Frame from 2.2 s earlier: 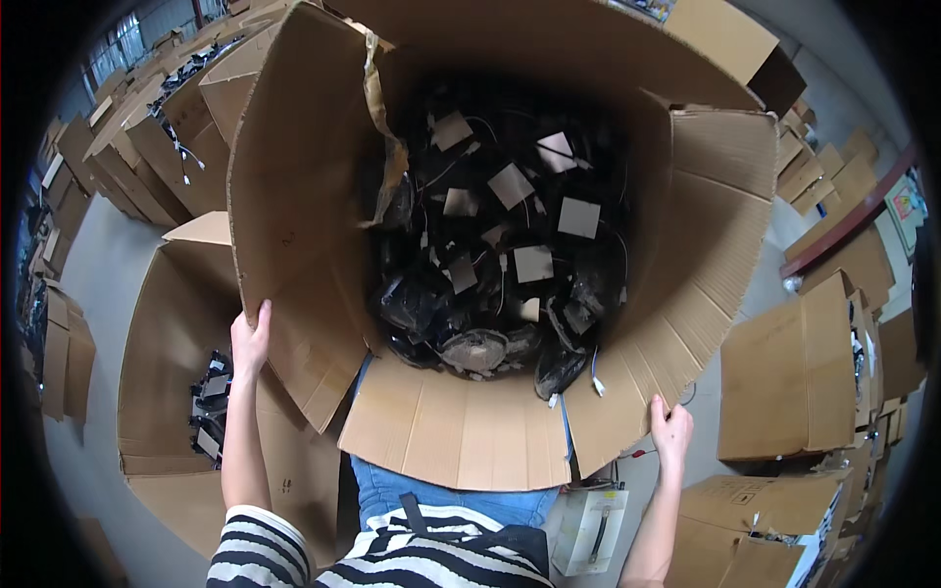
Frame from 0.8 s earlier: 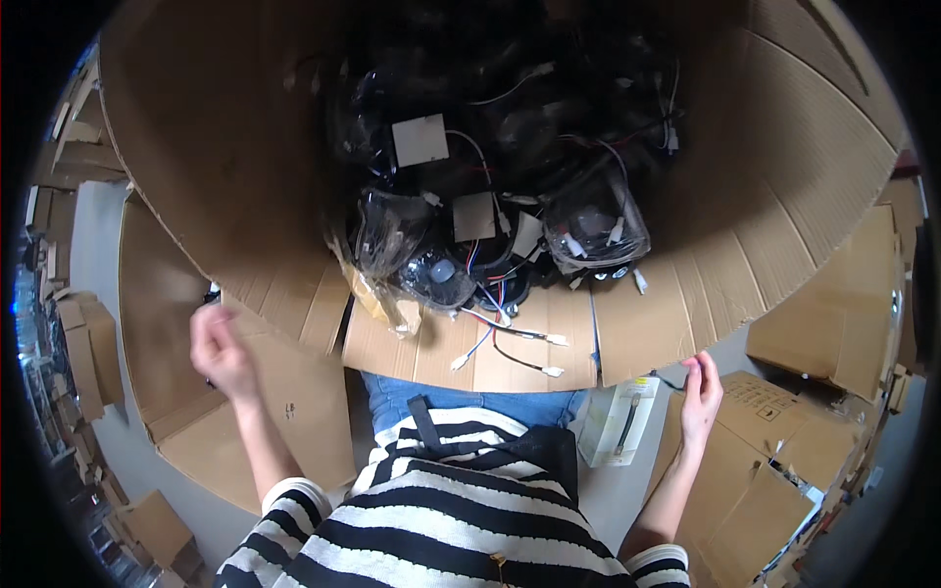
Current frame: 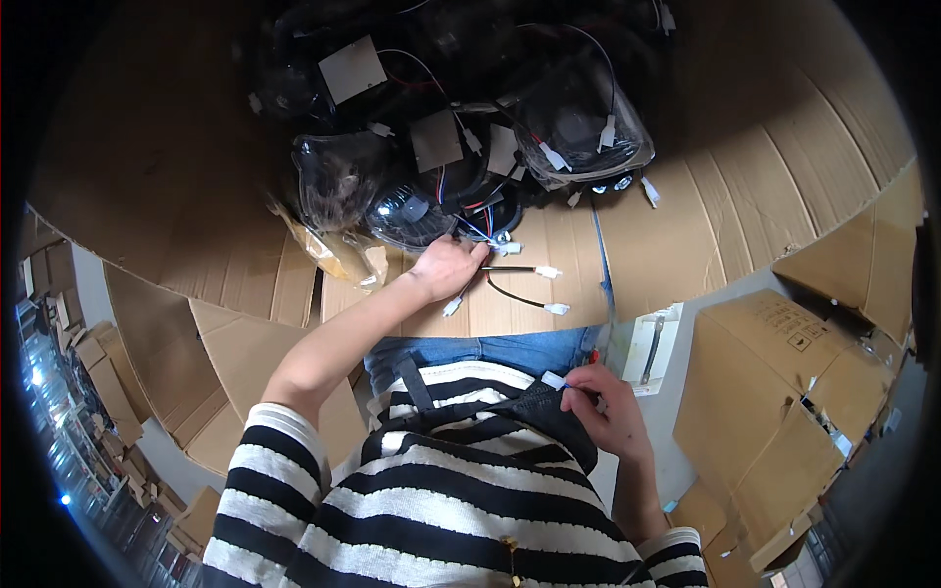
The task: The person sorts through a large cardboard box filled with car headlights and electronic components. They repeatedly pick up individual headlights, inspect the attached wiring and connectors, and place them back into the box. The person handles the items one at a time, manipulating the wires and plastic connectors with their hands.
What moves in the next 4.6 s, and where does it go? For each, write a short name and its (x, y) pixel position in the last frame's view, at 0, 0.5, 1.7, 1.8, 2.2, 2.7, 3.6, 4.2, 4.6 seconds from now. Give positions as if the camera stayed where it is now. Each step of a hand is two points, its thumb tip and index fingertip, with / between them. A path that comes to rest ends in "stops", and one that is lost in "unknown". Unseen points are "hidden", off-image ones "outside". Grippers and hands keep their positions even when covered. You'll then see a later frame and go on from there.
white test plug on a cable: (554, 381) (510, 394) (524, 379) (545, 378) (532, 420) (518, 412) (534, 402) (543, 408) (549, 403)
black headlight with wires: (409, 218) (438, 265) (445, 264) (443, 270) (445, 261) (444, 263) hidden hidden hidden
black headlight with wires: (490, 209) (490, 209) (490, 209) (490, 209) (490, 209) (490, 209) (490, 209) (492, 214) (516, 297)
left hand: (473, 268)/(478, 255) (475, 337)/(488, 304) (479, 397)/(493, 360) (476, 402)/(491, 365) (469, 400)/(493, 381) (465, 414)/(482, 403) (205, 326)/(201, 309) (495, 286)/(500, 279) (537, 273)/(551, 286)
right hand: (574, 394)/(571, 388) (531, 397)/(530, 391) (540, 380)/(542, 384) (556, 382)/(557, 384) (551, 418)/(553, 414) (536, 414)/(540, 413) (552, 404)/(556, 404) (562, 412)/(566, 406) (568, 409)/(571, 404)

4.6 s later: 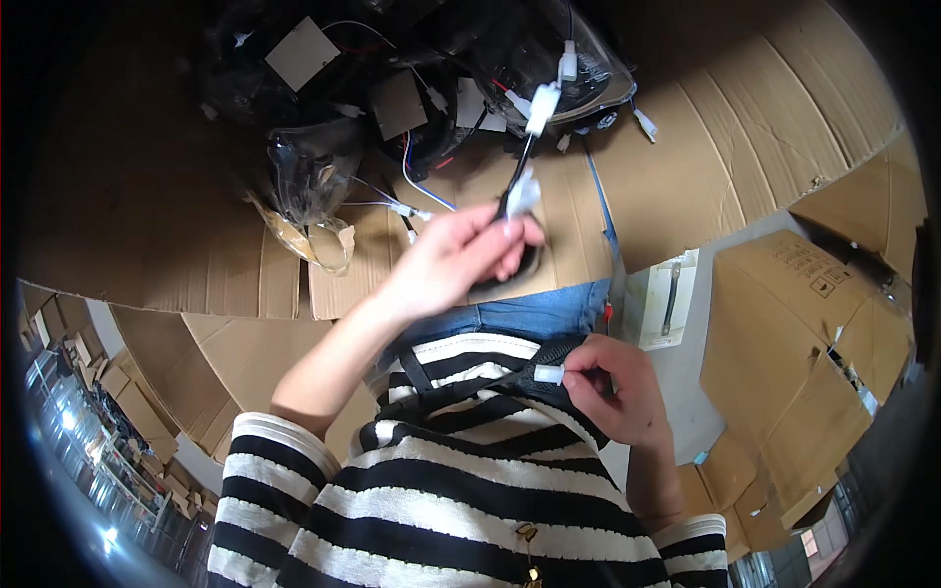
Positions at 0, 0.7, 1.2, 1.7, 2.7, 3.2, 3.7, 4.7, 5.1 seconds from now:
large cardboard box of headlights: (426, 110) (426, 110) (426, 110) (426, 110) (426, 110) (414, 80) (423, 56) (402, 66) (415, 49)
white test plug on a cable: (548, 375) (542, 366) (566, 366) (554, 395) (740, 309) (753, 216) hidden hidden hidden
black headlight with wires: (493, 260) (453, 249) (455, 259) (440, 252) (276, 332) hidden hidden hidden hidden
left hand: (516, 230)/(536, 242) (481, 344)/(511, 308) (469, 340)/(494, 302) (460, 355)/(485, 333) (117, 486)/(94, 461) (156, 336)/(148, 325) (167, 228)/(173, 223) (328, 300)/(315, 288) (261, 266)/(263, 258)
right hand: (571, 379)/(573, 374) (556, 372)/(562, 375) (588, 366)/(591, 370) (572, 393)/(575, 393) (744, 318)/(741, 313) (766, 206)/(746, 198) (727, 151)/(735, 181) (733, 134)/(736, 167) (738, 139)/(746, 175)

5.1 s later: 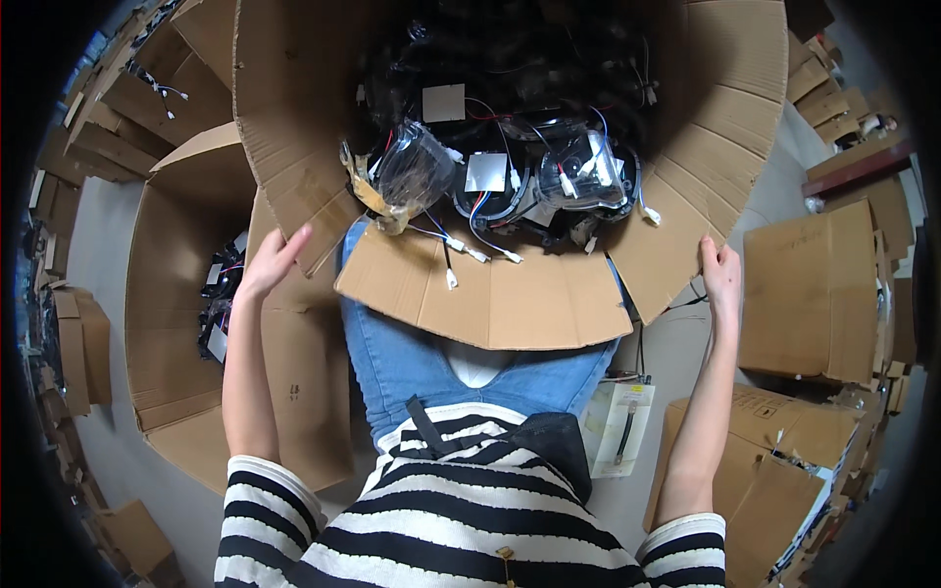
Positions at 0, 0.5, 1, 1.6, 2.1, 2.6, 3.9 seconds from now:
large cardboard box of headlights: (507, 140) (506, 142) (518, 95) (501, 150) stops
white test plug on a cable: hidden hidden hidden hidden (570, 371) (574, 295) (541, 350)
black headlight with wires: (488, 181) (488, 181) (488, 181) (489, 241) (502, 196) (510, 187) (472, 226)
left hand: (307, 233)/(303, 236) (304, 238)/(289, 236) (462, 220)/(461, 215) (478, 186)/(478, 197) (508, 228)/(532, 232) (515, 283)/(547, 241) (429, 337)/(437, 326)
right hand: (704, 233)/(709, 264) (696, 254)/(696, 278) (682, 245)/(682, 267) (671, 339)/(675, 310) (589, 371)/(591, 364) (590, 299)/(591, 301) (560, 355)/(567, 346)

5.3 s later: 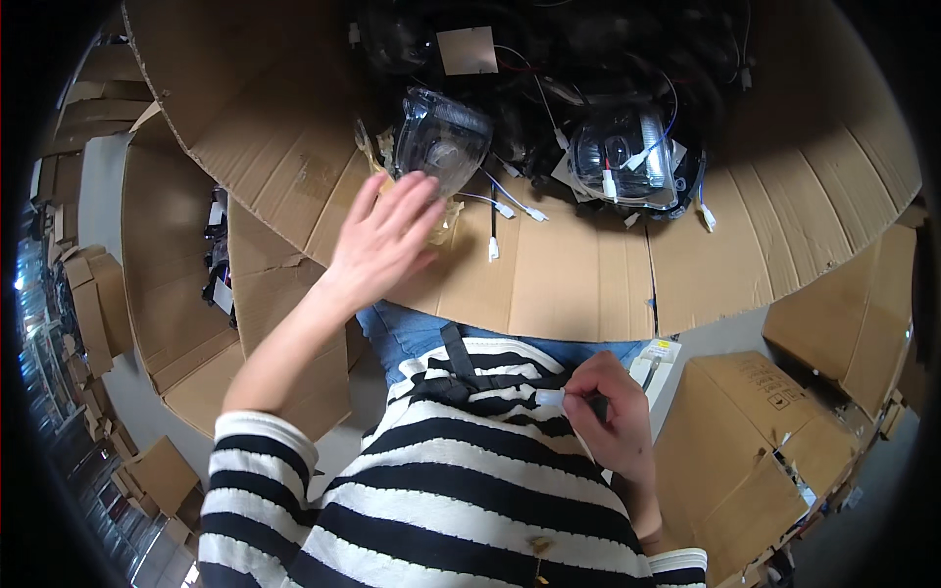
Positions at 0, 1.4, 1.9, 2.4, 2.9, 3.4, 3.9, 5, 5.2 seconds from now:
white test plug on a cable: (548, 398) (570, 394) (572, 379) (576, 357) (577, 349) (584, 345) (578, 351) (591, 331) (592, 325)
plastic-wrapped clear-lens headlight: (441, 143) (441, 143) (441, 143) (441, 143) (441, 143) (441, 143) (441, 206) (498, 220) (498, 220)
crumpled strip of brown packing tape: (426, 215) (347, 375) (346, 352) (346, 352) (346, 352) (346, 352) hidden hidden hidden
left hand: (416, 250)/(424, 208) (351, 424)/(336, 407) (381, 260)/(386, 242) (370, 386)/(363, 353) (365, 464)/(362, 466) (439, 261)/(435, 237) (430, 278)/(433, 254) (489, 190)/(485, 180) (498, 185)/(485, 175)
right hand: (572, 398)/(575, 397) (586, 395)/(593, 392) (586, 382)/(590, 376) (590, 356)/(593, 358) (589, 350)/(590, 352) (595, 349)/(595, 350) (592, 354)/(595, 352) (598, 338)/(601, 325) (600, 332)/(600, 324)

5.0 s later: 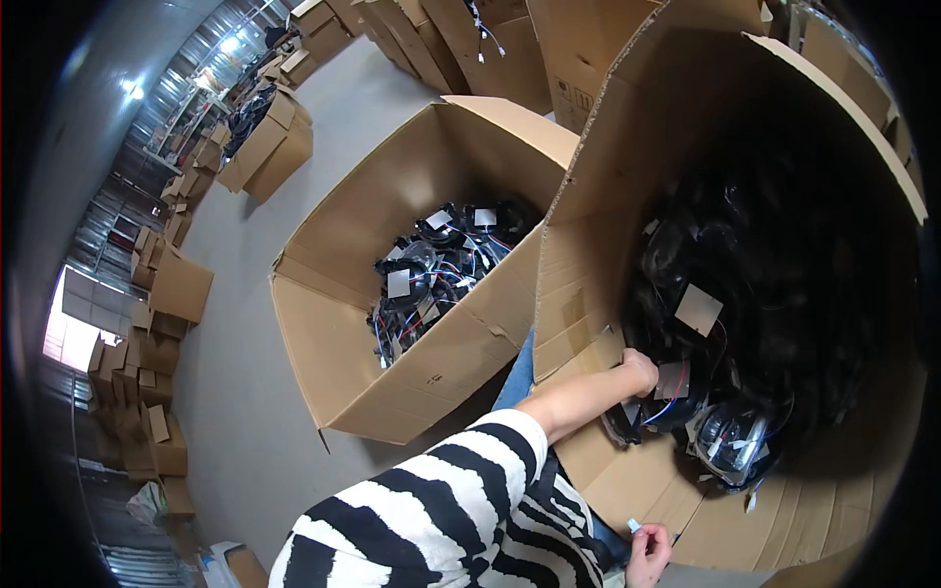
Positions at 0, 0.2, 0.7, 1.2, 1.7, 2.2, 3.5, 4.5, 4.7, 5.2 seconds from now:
white test plug on a cable: (634, 526) (635, 523) (629, 529) (615, 541) (605, 570) (562, 510) (576, 498) (590, 512) (593, 512) (606, 524)
plastic-wrapped clear-lens headlight: (625, 416) (625, 416) (611, 428) (652, 452) (635, 435) (583, 449) (597, 445) (597, 436) (600, 435) (352, 242)
left hand: (637, 391)/(638, 382) (645, 392)/(641, 379) (644, 403)/(645, 393) (664, 428)/(684, 398) (627, 450)/(647, 444) (539, 459)/(542, 482) (563, 478)/(532, 492) (539, 487)/(551, 486) (546, 481)/(557, 479) (284, 158)/(292, 149)
right hand: (635, 533)/(640, 527) (637, 531)/(639, 527) (636, 535)/(635, 537) (623, 549)/(626, 549) (611, 576)/(616, 574) (574, 519)/(577, 515) (582, 506)/(586, 508) (595, 522)/(601, 524) (604, 523)/(608, 525) (614, 534)/(616, 536)

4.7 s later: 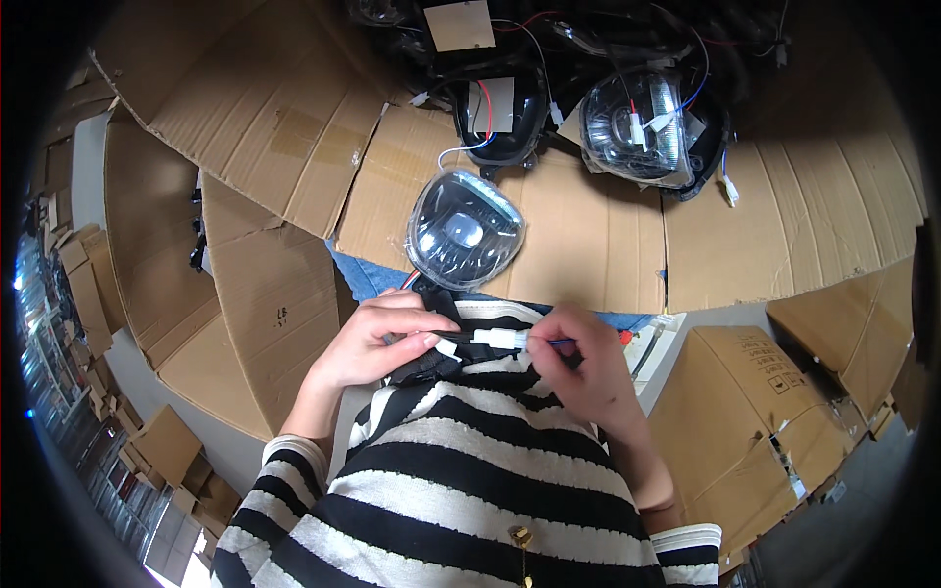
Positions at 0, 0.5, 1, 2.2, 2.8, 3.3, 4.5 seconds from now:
white test plug on a cable: (519, 340) (550, 342) (546, 345) (546, 330) (591, 326) (584, 330) (650, 403)
plastic-wrapped clear-lens headlight: (465, 229) (142, 294) hidden hidden hidden hidden hidden
black headlight with wires: (497, 112) (497, 112) (497, 112) (559, 216) (556, 197) (539, 169) (633, 229)
left hand: (432, 343)/(445, 327) (57, 324)/(55, 310) (406, 248)/(419, 231) (496, 313)/(498, 315) (483, 299)/(480, 297) (551, 140)/(550, 143) (630, 359)/(646, 348)
right hand: (544, 344)/(551, 343) (569, 348)/(574, 349) (568, 349)/(572, 350) (567, 335)/(570, 335) (603, 335)/(605, 334) (599, 338)/(603, 339) (660, 410)/(665, 406)

